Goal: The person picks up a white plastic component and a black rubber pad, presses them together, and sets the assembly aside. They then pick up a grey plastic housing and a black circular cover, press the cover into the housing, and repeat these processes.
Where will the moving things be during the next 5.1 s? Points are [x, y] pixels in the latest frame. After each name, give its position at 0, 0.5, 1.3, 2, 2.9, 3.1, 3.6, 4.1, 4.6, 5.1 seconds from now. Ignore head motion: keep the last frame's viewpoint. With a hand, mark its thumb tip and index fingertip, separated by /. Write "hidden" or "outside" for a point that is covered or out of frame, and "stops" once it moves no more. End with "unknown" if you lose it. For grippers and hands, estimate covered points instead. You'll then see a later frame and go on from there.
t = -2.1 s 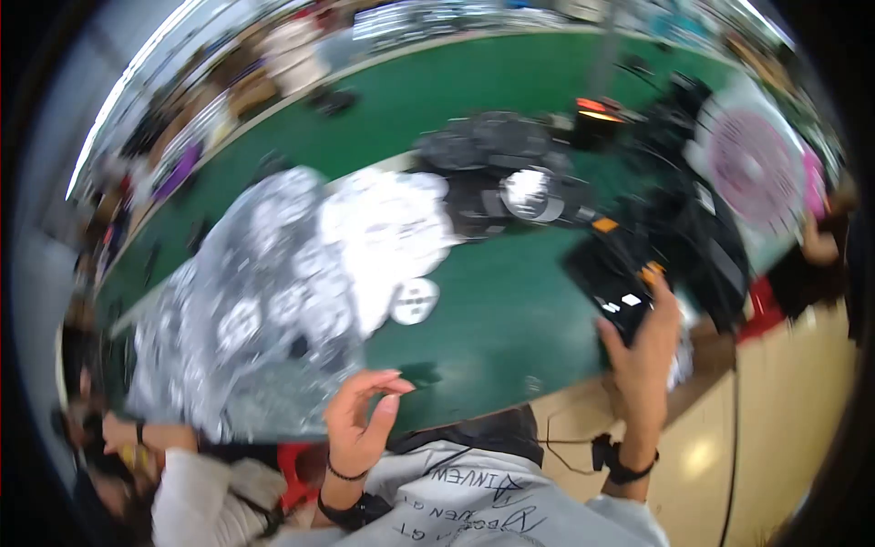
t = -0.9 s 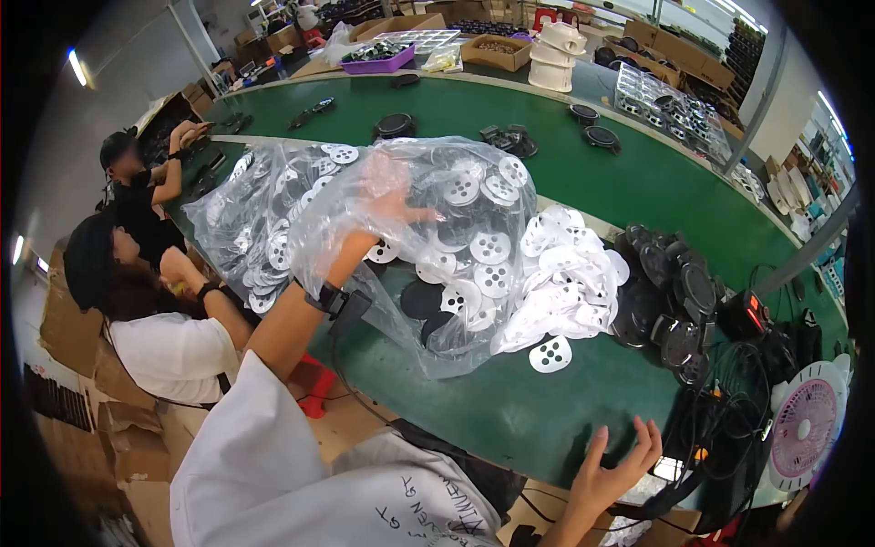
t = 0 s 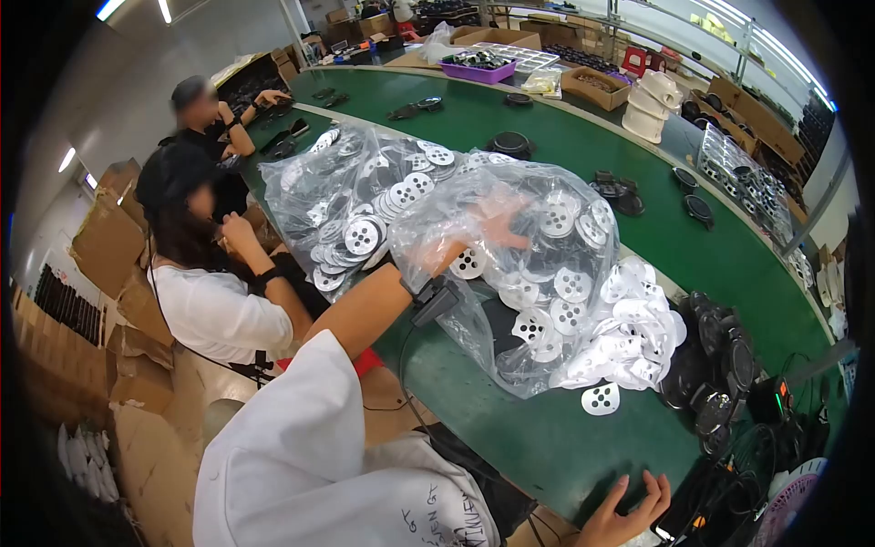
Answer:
clear plastic bag of pads: [509, 271] [506, 269] [508, 272] [494, 261] stops
bunch of black and white pads: hidden hidden [474, 251] [451, 424] [620, 464] [606, 460] stops
round black rubber pad: hidden hidden hidden hidden [623, 419] [624, 422] [644, 385] [674, 370] [658, 370] [626, 377]
white perforated backing disc: hidden hidden hidden hidden [623, 419] [624, 422] [650, 397] [674, 370] [658, 370] [626, 377]
left hand: [520, 242]/[528, 198] [510, 240]/[527, 202] [482, 220]/[491, 218] [467, 412]/[475, 383] [600, 526]/[655, 500] [593, 447]/[643, 418] [630, 380]/[643, 374] [622, 420]/[667, 374] [637, 382]/[659, 321] [621, 391]/[647, 360]
right hand: [632, 474]/[652, 475] [632, 476]/[650, 477] [630, 492]/[644, 488] [629, 486]/[644, 482] [615, 510]/[663, 490] [637, 504]/[680, 484] [675, 428]/[702, 398] [671, 398]/[683, 377] [670, 394]/[672, 373] [639, 406]/[643, 379]

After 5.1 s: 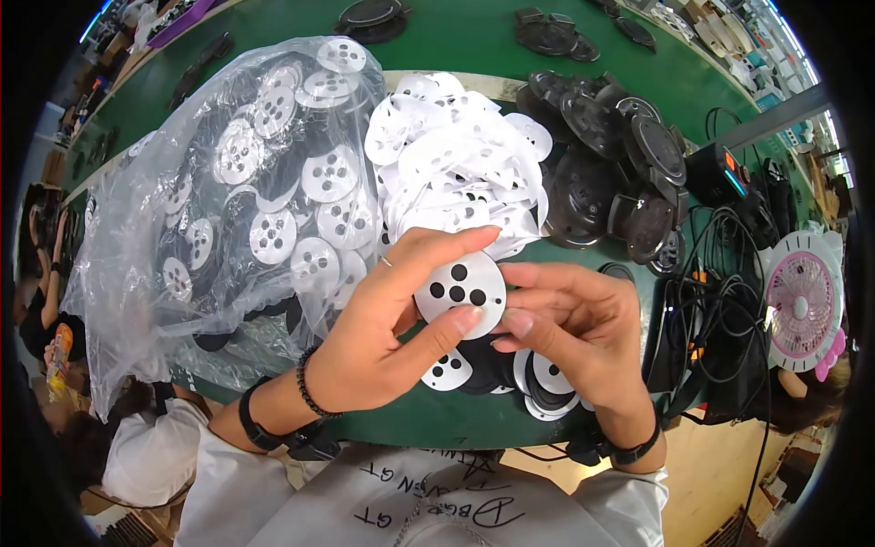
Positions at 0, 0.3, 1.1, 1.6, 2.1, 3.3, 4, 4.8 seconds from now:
round black rubber pad: [461, 293] [457, 296] [455, 302] [453, 304] [467, 304] [494, 324] [748, 208] [756, 217]
white perforated backing disc: [461, 293] [457, 296] [455, 302] [453, 304] [467, 304] [451, 267] hidden hidden
dark grey round plastic housing: [582, 196] [582, 196] [582, 196] [582, 196] [582, 196] [582, 196] [582, 196] [621, 240]
left hand: [468, 316]/[490, 236] [462, 317]/[486, 245] [465, 324]/[487, 250] [460, 325]/[487, 252] [455, 336]/[484, 263] [419, 270]/[446, 213] [569, 284]/[597, 248] [622, 255]/[630, 195]
right hand: [516, 322]/[500, 270] [505, 318]/[493, 269] [509, 326]/[492, 273] [508, 330]/[492, 276] [508, 318]/[509, 272] [496, 346]/[545, 308] [757, 228]/[770, 214] [756, 244]/[792, 206]

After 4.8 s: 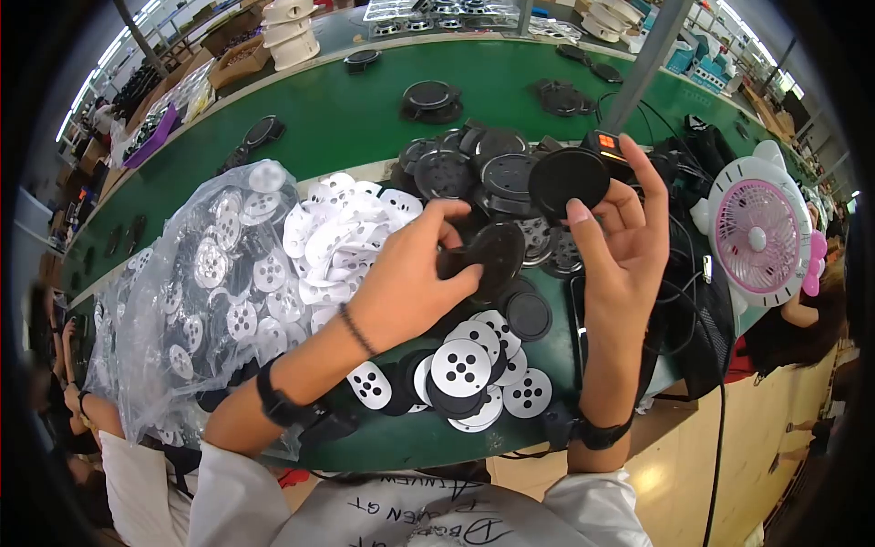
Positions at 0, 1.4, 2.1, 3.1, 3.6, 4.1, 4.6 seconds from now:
round black rubber pad: [569, 182] [392, 328] [398, 335] [395, 312] [400, 313] [405, 314] [391, 269]
dark grey round plastic housing: [489, 260] [396, 301] [404, 310] [399, 303] [402, 302] [409, 311] [394, 269]
left hand: [469, 272]/[462, 222] [342, 321]/[332, 299] [354, 331]/[341, 313] [376, 337]/[356, 314] [382, 339]/[363, 318] [388, 349]/[368, 325] [363, 291]/[348, 272]
right hand: [580, 206]/[617, 145] [423, 343]/[399, 334] [420, 349]/[402, 331] [426, 312]/[437, 257] [424, 315]/[442, 261] [442, 295]/[459, 236] [461, 264]/[456, 237]

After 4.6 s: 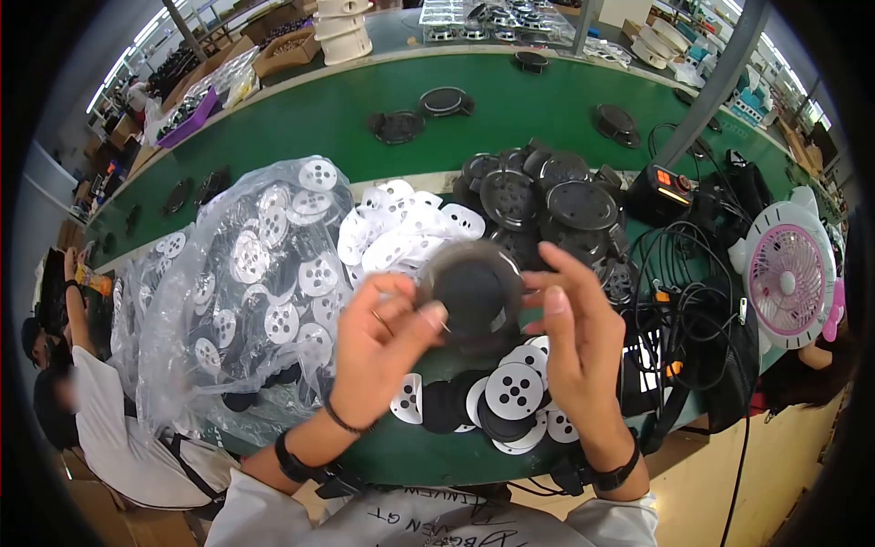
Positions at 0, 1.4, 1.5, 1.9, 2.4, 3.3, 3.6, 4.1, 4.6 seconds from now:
round black rubber pad: [470, 294] [564, 134] stops
dark grey round plastic housing: [470, 294] [564, 135] stops
round black rubber pad: hidden [444, 331] [442, 334] [436, 349] [437, 350] [437, 350] [447, 355] [442, 355] [495, 322]
white perforated backing disc: hidden [444, 331] [442, 334] [435, 350] [437, 350] [437, 350] [447, 355] [442, 355] [388, 266]
left hand: [434, 312]/[417, 290] [433, 345]/[429, 282] [442, 352]/[437, 291] [448, 363]/[448, 307] [447, 363]/[451, 309] [450, 363]/[453, 314] [467, 382]/[464, 314] [444, 374]/[448, 298] [370, 282]/[374, 252]
right hand: [538, 295]/[533, 266] [485, 362]/[475, 305] [476, 357]/[467, 306] [477, 366]/[457, 320] [476, 371]/[458, 321] [475, 369]/[459, 324] [469, 359]/[475, 322] [463, 365]/[500, 333] [526, 329]/[524, 317]

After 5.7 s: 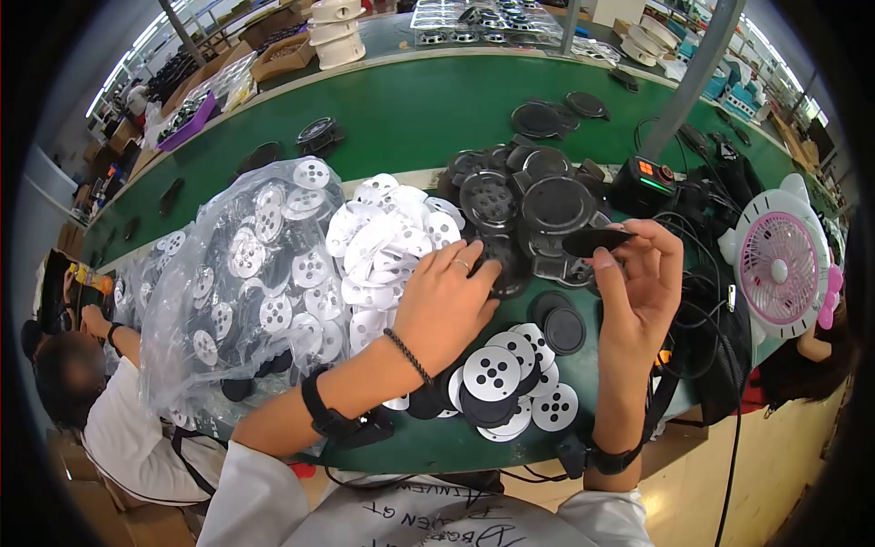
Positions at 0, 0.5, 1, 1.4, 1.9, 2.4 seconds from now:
round black rubber pad: [596, 241] [572, 260] [440, 360] [439, 358] [459, 350] [452, 338]
dark grey round plastic housing: [500, 264] [479, 274] [431, 305] [438, 309] [442, 316] [457, 318]
left hand: [491, 304]/[494, 265] [448, 286]/[453, 257] [388, 312]/[383, 278] [387, 337]/[394, 287] [399, 341]/[410, 293] [401, 343]/[406, 317]
right hand: [599, 256]/[627, 221] [583, 273]/[614, 224] [474, 362]/[465, 357] [463, 359]/[461, 358] [472, 347]/[478, 335] [474, 357]/[458, 340]

